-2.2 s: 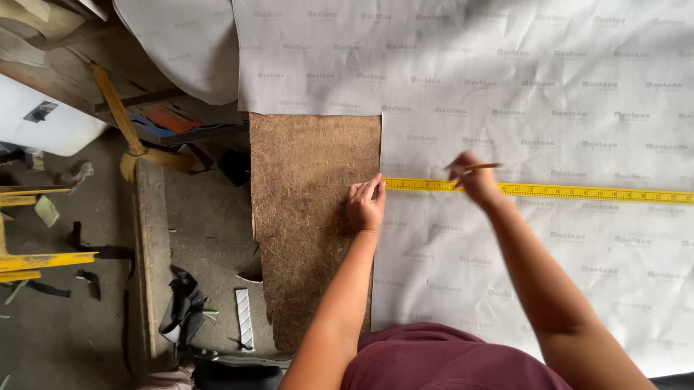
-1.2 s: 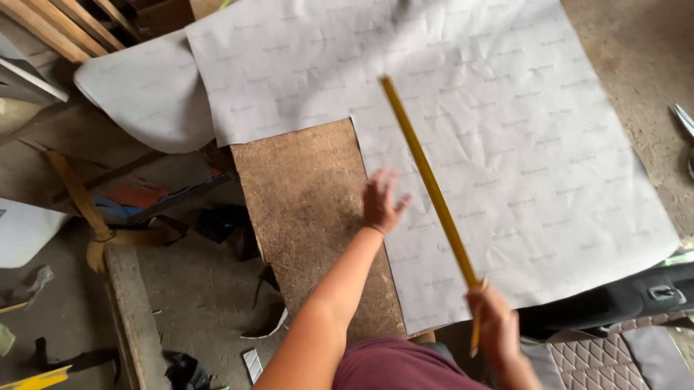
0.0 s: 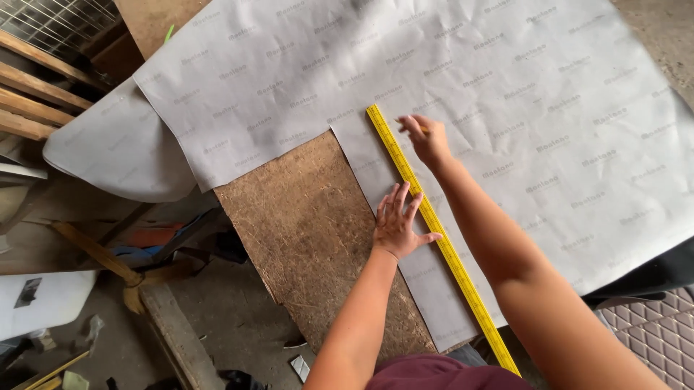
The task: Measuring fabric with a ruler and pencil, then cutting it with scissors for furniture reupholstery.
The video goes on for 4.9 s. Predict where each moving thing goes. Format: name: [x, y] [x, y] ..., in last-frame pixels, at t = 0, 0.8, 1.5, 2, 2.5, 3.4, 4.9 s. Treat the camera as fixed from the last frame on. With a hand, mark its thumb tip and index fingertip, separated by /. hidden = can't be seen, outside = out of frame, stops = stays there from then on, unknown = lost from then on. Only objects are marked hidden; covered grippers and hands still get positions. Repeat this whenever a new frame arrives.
long yellow ruler: [442, 241] [450, 252] [576, 92] [618, 115] stops
orange wooden pencil: [412, 129] outside [679, 144] [558, 168] stops
large dark-handled scissors: outside outside outside outside [688, 202] outside [449, 303]
left hand: [441, 239]/[421, 193] [441, 244]/[419, 197] [501, 339]/[489, 310] [500, 341]/[490, 306] [474, 327]/[471, 326] [473, 325]/[472, 335] [453, 371]/[454, 371]
right hand: [404, 117]/[398, 124] outside [621, 138]/[626, 123] outside unknown

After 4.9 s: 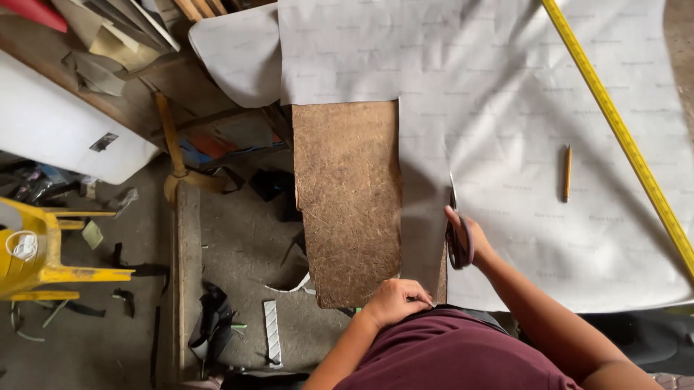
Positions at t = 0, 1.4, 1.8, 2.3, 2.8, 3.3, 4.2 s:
large dark-handled scissors: [457, 225] [449, 118] [496, 84] [468, 72] [439, 91] [445, 256] outside
brown fabric strip with grey backing: [423, 233] [405, 199] [415, 201] [408, 205] [398, 230] [388, 237] outside
left hand: [428, 305]/[429, 305] [388, 319]/[388, 314] [390, 328]/[390, 325] [403, 334]/[400, 333] [387, 352]/[387, 353] [362, 304]/[363, 299] outside
right hand: [446, 206]/[452, 234] [436, 110]/[441, 136] [474, 104]/[484, 114] [456, 103]/[477, 96] [425, 114]/[437, 119] [428, 260]/[423, 248] outside

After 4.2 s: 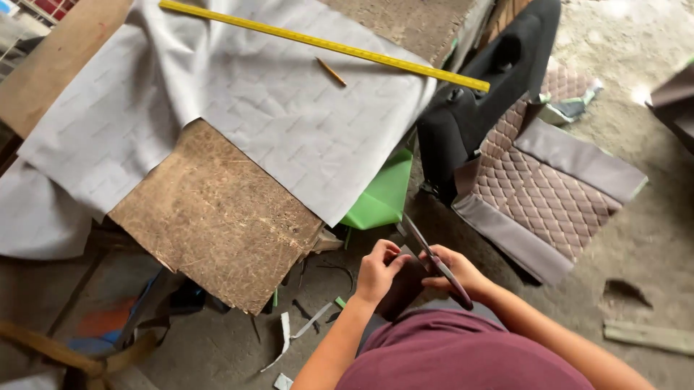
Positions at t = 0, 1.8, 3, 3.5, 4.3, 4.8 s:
large dark-handled scissors: [437, 263] hidden [561, 289] [537, 262] [486, 202] [474, 186]
brown fabric strip with grey backing: [402, 284] [428, 161] [427, 149] [444, 207] [436, 201] [438, 204]
black car seat with quilted brown cover: [520, 168] [513, 201] [510, 188] [509, 202] [536, 204] [536, 204]
left hand: [412, 259]/[398, 253] [447, 142]/[425, 129] [450, 120]/[432, 111] [471, 167]/[447, 145] [467, 187]/[447, 151] [463, 180]/[454, 169]

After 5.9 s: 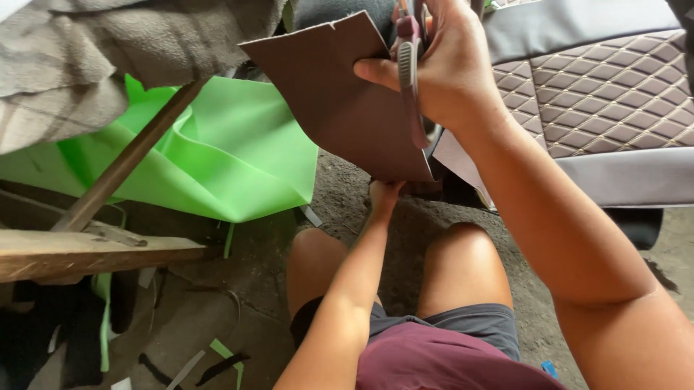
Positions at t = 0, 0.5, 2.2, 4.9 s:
large dark-handled scissors: [409, 49] [413, 49] [682, 244] hidden
brown fabric strip with grey backing: [347, 108] [351, 146] [418, 112] hidden
left hand: [414, 181]/[407, 187] [409, 197]/[398, 195] outside unknown
right hand: [356, 70]/[400, 24] [359, 76]/[412, 34] outside unknown

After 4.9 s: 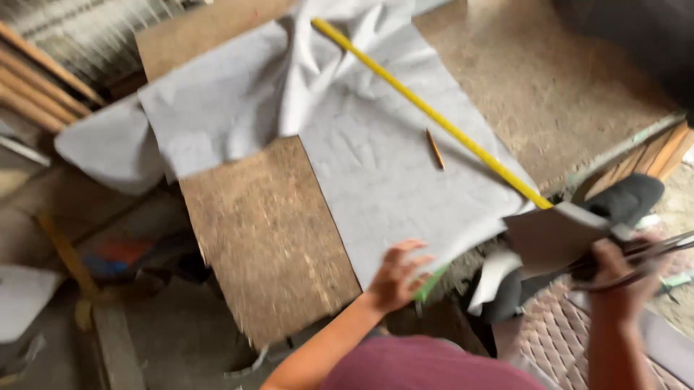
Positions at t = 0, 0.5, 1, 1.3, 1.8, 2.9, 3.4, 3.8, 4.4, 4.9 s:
long yellow ruler: [427, 109] [427, 109] [427, 109] [409, 74] [399, 74] [399, 91] [434, 91] [483, 106] [492, 183] [416, 173]
large dark-handled scissors: [634, 260] [557, 155] [515, 97] [528, 104] stops
large grey-backed upholstery fabric sheet: [352, 135] [352, 135] [352, 135] [361, 128] [368, 99] [382, 78] [379, 103] [379, 114] [332, 124] [328, 117]
brown fabric strip with grey backing: [542, 244] [511, 128] [494, 65] [505, 44] stops
left hand: [427, 280]/[432, 262] [343, 211]/[346, 208] [369, 240]/[361, 229] [365, 244]/[338, 232] [397, 234]/[383, 238] [475, 232]/[452, 237] [341, 172]/[346, 177] [335, 121]/[333, 126] [266, 93]/[257, 84] [269, 188]/[264, 188]

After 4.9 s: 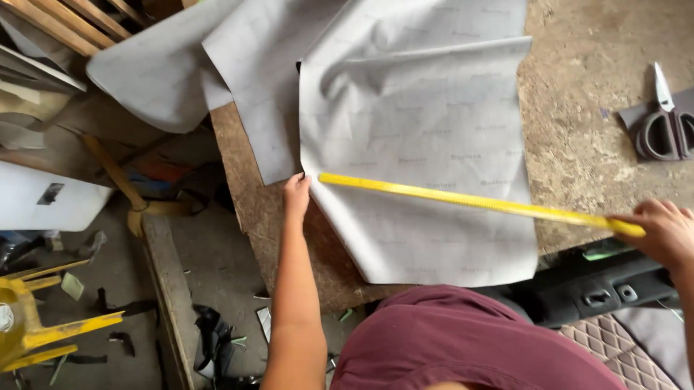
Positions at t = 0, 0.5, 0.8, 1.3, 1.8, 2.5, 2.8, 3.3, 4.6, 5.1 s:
long yellow ruler: [486, 203] [535, 191] [499, 197] [529, 213] [524, 213] [530, 214] [527, 214] [520, 215] [485, 214] [534, 107]
orange wooden pencil: hidden [655, 188] [650, 190] [642, 193] hidden hidden hidden hidden hidden hidden
large grey-backed upholstery fabric sheet: [390, 108] [400, 96] [399, 103] [395, 100] [395, 100] [395, 100] [395, 100] [395, 100] [403, 86] [444, 54]
left hand: [309, 177]/[303, 172] [325, 236]/[307, 231] [318, 237]/[306, 250] [312, 219]/[305, 213] [306, 223]/[304, 213] [313, 219]/[304, 213] [312, 220]/[304, 215] [313, 221]/[306, 214] [320, 208]/[310, 205] [521, 288]/[530, 286]
right hand: [612, 236]/[605, 215] [580, 203]/[576, 185] [587, 205]/[576, 200] [567, 210]/[561, 198] [563, 209]/[577, 203] [562, 203]/[579, 203] [562, 205]/[578, 204] [564, 205]/[581, 204] [526, 245]/[547, 241] [536, 206]/[541, 214]

